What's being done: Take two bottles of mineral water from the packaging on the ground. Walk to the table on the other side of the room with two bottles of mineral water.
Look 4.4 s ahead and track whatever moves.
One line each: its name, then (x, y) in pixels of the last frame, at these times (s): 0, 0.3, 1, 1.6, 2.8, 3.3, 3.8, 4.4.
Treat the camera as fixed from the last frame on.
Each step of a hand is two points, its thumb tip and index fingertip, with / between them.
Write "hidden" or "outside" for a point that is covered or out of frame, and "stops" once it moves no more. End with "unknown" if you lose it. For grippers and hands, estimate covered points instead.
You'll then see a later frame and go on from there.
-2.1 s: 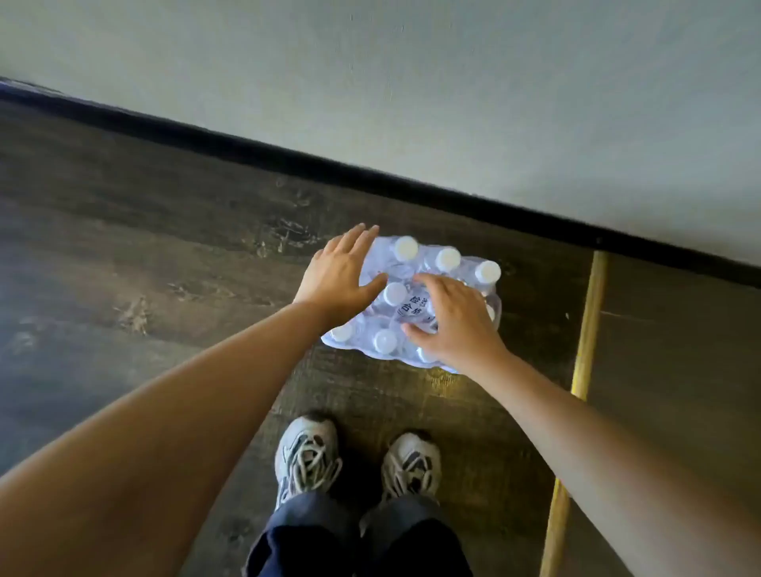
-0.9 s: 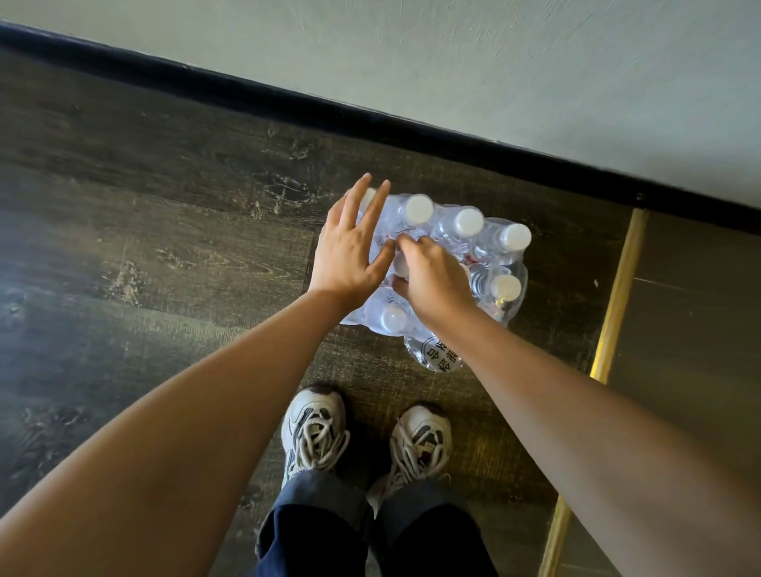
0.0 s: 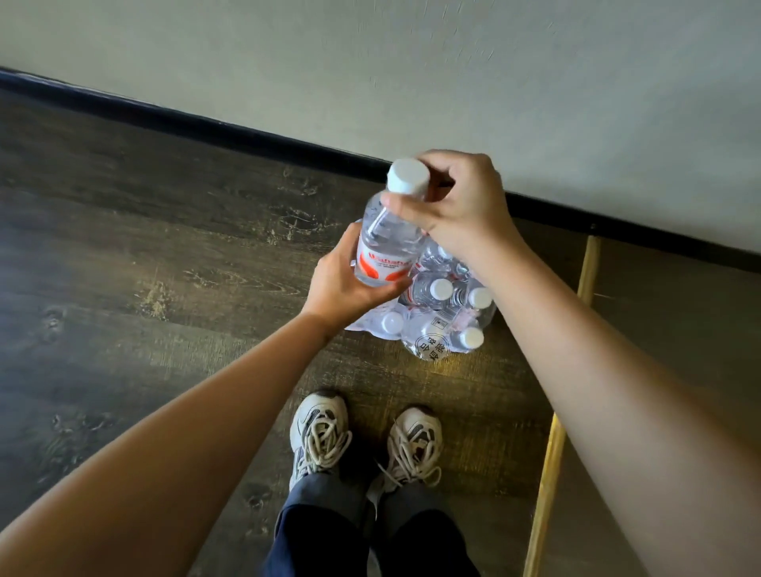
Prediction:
clear water bottle with red and white label: (388, 240) (386, 237) (411, 242) (459, 245) hidden hidden hidden hidden
clear water bottle with red and white label: (428, 290) (426, 290) (481, 278) (525, 262) hidden hidden hidden hidden
left hand: (412, 281)/(385, 232) (407, 281)/(383, 236) (433, 288)/(406, 236) (473, 297)/(452, 246) unknown
right hand: (377, 195)/(390, 185) (435, 277)/(445, 257) (506, 291)/(517, 265) (507, 289)/(530, 235) unknown

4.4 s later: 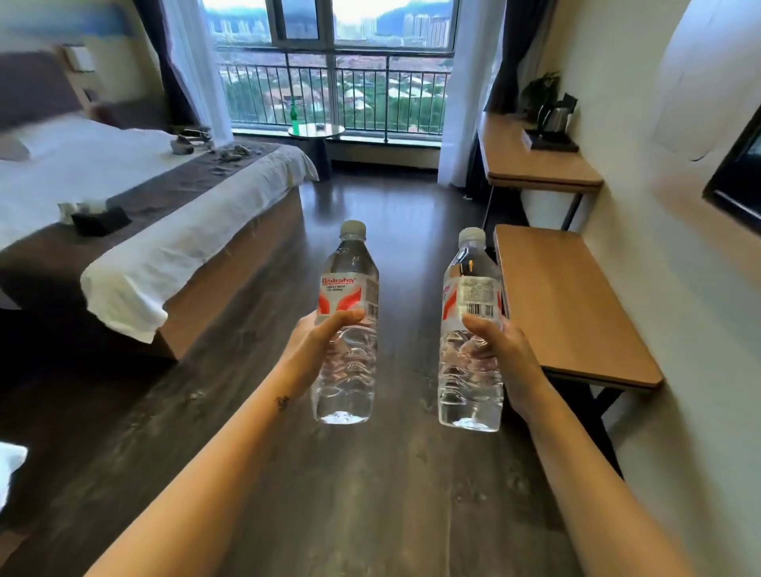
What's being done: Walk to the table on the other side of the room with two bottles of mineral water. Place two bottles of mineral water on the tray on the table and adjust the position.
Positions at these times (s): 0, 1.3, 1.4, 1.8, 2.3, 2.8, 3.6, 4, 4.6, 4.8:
clear water bottle with red and white label: (346, 325) (384, 110) (386, 109) (431, 97) (498, 98) (542, 106) (573, 128) (572, 124) (568, 116) (567, 117)
clear water bottle with red and white label: (471, 332) (419, 109) (420, 108) (455, 100) (511, 99) (544, 103) (577, 133) (574, 126) (569, 119) (569, 118)
left hand: (363, 315)/(362, 310) (388, 103)/(388, 112) (390, 103)/(390, 110) (434, 91)/(435, 100) (500, 94)/(502, 102) (543, 103)/(547, 108) (567, 130)/(577, 129) (567, 125)/(577, 124) (576, 111)/(580, 110) (575, 111)/(581, 109)
right hand: (464, 322)/(454, 316) (417, 104)/(416, 107) (417, 102)/(417, 106) (454, 97)/(455, 97) (510, 95)/(512, 100) (543, 101)/(548, 102) (567, 134)/(585, 132) (571, 125)/(585, 125) (578, 111)/(584, 111) (577, 112)/(581, 111)

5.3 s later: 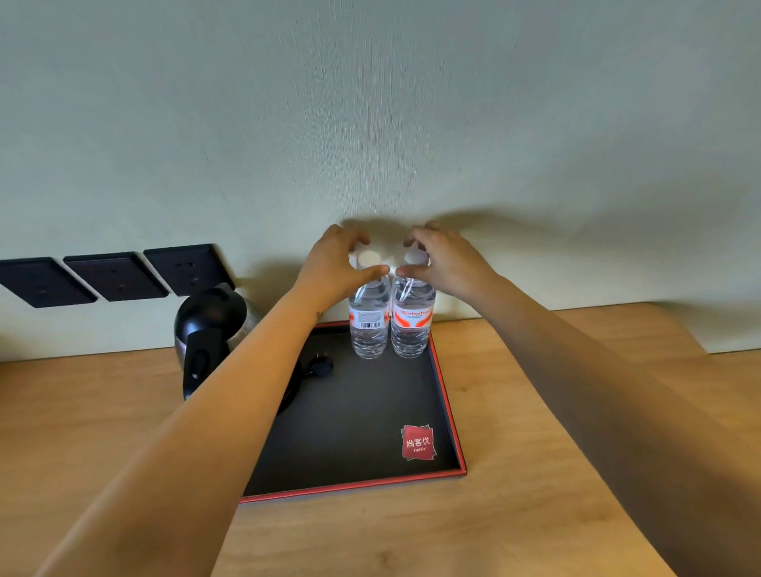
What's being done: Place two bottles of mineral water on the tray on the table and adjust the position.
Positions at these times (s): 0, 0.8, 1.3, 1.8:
left hand: (385, 270)/(370, 245) (371, 274)/(361, 256) (388, 270)/(383, 253) (377, 285)/(371, 259)
right hand: (398, 274)/(407, 245) (394, 270)/(408, 249) (429, 269)/(408, 258) (409, 284)/(403, 258)

